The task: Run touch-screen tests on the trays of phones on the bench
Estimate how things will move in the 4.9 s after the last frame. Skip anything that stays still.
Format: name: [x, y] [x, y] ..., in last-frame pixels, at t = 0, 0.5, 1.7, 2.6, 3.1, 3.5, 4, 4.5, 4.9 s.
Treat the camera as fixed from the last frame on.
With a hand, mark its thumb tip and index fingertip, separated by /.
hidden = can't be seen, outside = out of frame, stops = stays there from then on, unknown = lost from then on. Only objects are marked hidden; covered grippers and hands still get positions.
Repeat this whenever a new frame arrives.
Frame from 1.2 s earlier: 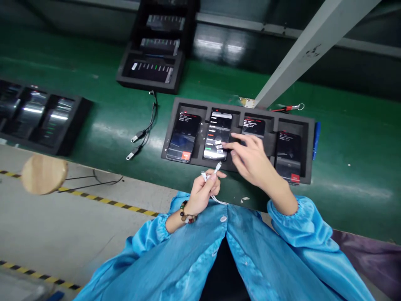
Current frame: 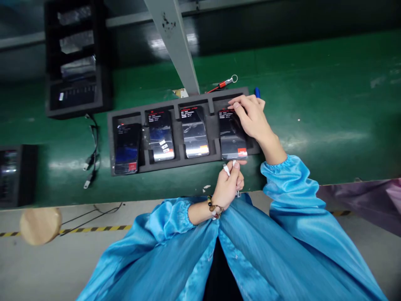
white multi-head charging cable: [233, 177] [231, 188] [209, 198] [210, 195] [214, 197] [218, 198] [219, 198] [219, 198] [212, 199]
black phone: [194, 131] [194, 131] [193, 132] [191, 131] [196, 137] [199, 141] stops
left hand: [241, 161]/[246, 165] [233, 161]/[241, 166] [186, 173]/[196, 175] [191, 176]/[203, 173] [191, 176]/[206, 176] [198, 172]/[212, 173] [200, 171]/[214, 167] [198, 167]/[213, 170] [174, 180]/[192, 184]
right hand: [235, 103]/[227, 104] [237, 102]/[229, 103] [190, 138]/[200, 130] [176, 113]/[185, 121] unknown

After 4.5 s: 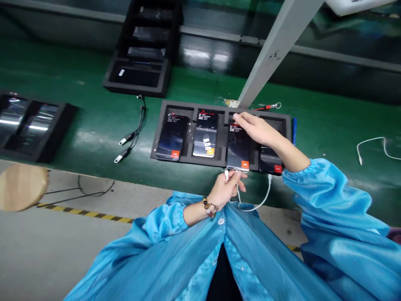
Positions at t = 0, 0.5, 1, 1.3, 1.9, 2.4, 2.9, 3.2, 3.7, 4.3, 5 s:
white multi-head charging cable: [241, 205] [237, 204] [234, 203] [235, 203] [234, 203] [235, 204] [236, 204] [235, 203] [236, 201] [236, 201] [232, 190]
black phone with white stickers: [206, 135] [204, 136] [204, 134] [204, 142] stops
left hand: [243, 169]/[246, 176] [222, 175]/[227, 184] [212, 174]/[216, 179] [208, 175]/[210, 181] [205, 169]/[215, 172] [205, 166]/[217, 172] [206, 164]/[215, 177] [207, 162]/[219, 176] [119, 138]/[136, 149] [116, 123]/[134, 127] [278, 178]/[282, 183]
right hand: [233, 115]/[233, 123] [197, 128]/[208, 115] [204, 109]/[203, 119] [205, 118]/[201, 128] [194, 120]/[199, 120] [195, 118]/[198, 121] [196, 112]/[199, 116] [286, 112]/[272, 108] [299, 138]/[292, 128] [289, 137]/[286, 125] [286, 123]/[271, 121]

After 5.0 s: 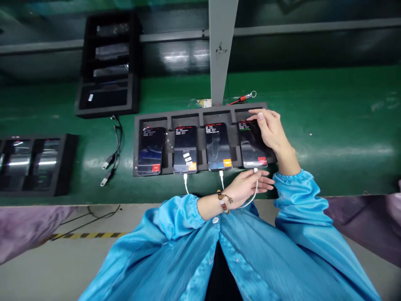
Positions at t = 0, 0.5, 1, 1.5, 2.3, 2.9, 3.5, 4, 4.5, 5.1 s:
white multi-head charging cable: [224, 191] [224, 193] [224, 195] [225, 195] [197, 203] [192, 204] stops
left hand: [264, 171]/[269, 175] [269, 168]/[272, 170] [267, 165]/[271, 173] [265, 168]/[273, 180] [149, 181]/[162, 176] [142, 181]/[162, 179] [144, 181]/[164, 182] [101, 168]/[119, 164] [92, 129]/[131, 120] [109, 126]/[135, 123]
right hand: [259, 113]/[247, 113] [258, 114]/[247, 115] [258, 115]/[247, 117] [258, 114]/[247, 117] [135, 137]/[143, 130] [127, 133]/[145, 132] [125, 127]/[147, 133] [242, 96]/[227, 100] [296, 134]/[276, 123] [292, 135]/[279, 128]

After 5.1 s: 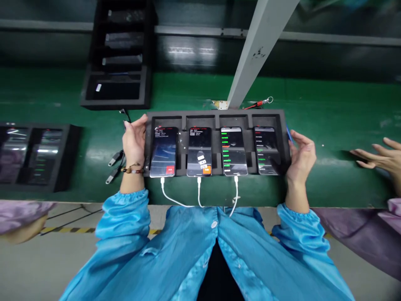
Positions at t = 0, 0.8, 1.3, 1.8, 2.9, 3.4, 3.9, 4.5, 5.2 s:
white multi-head charging cable: [202, 207] [204, 209] [205, 213] [205, 208] [206, 207] [207, 207] [211, 209] stops
left hand: [122, 122]/[146, 120] [179, 190]/[184, 184] [202, 186]/[207, 183] [204, 193]/[207, 185] [157, 148]/[145, 131] [180, 197]/[188, 182] [203, 182]/[211, 181] [203, 180]/[209, 185] [204, 180]/[209, 185]
right hand: [312, 147]/[297, 138] [234, 179]/[230, 183] [234, 176]/[228, 182] [227, 192]/[221, 195] [218, 193]/[221, 201] stops

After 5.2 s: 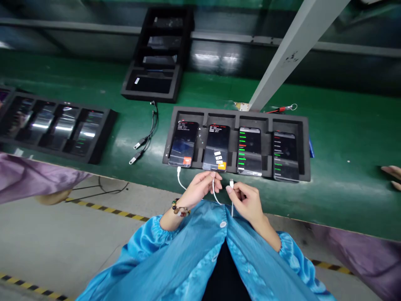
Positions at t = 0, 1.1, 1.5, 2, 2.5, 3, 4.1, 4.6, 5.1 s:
white multi-head charging cable: [221, 203] [224, 208] [218, 201] [218, 200] [218, 198] [216, 196] hidden hidden [215, 195]
blue pen: [311, 147] [311, 147] [311, 147] [311, 147] [311, 147] [310, 143] [307, 136] [333, 134] [357, 142]
right hand: [227, 187]/[232, 197] [252, 258]/[233, 230] [188, 238]/[184, 216] [330, 179]/[324, 174] [321, 168]/[311, 159] [315, 152]/[308, 152] [314, 139]/[313, 144] [335, 142]/[324, 142] [347, 143]/[330, 147]

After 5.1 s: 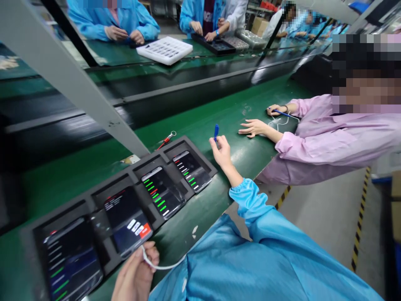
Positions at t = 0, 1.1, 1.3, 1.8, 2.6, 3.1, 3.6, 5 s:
white multi-head charging cable: [164, 268] [155, 290] [157, 279] [160, 272] [148, 284] [155, 278] [154, 277] [163, 268]
blue pen: [216, 134] [215, 141] [219, 135] [214, 136] [220, 138] [218, 138] [217, 140] [213, 144]
left hand: [146, 246]/[151, 243] [141, 253]/[161, 243] [143, 251]/[158, 242] [146, 249]/[158, 242] outside [88, 300]/[105, 288] [99, 294]/[119, 290] outside
right hand: [211, 139]/[211, 144] [222, 135]/[210, 140] [229, 130]/[214, 131] [230, 130]/[213, 133] [233, 131]/[214, 133] [233, 132]/[213, 133] [228, 133]/[210, 135] [210, 150]/[208, 144]

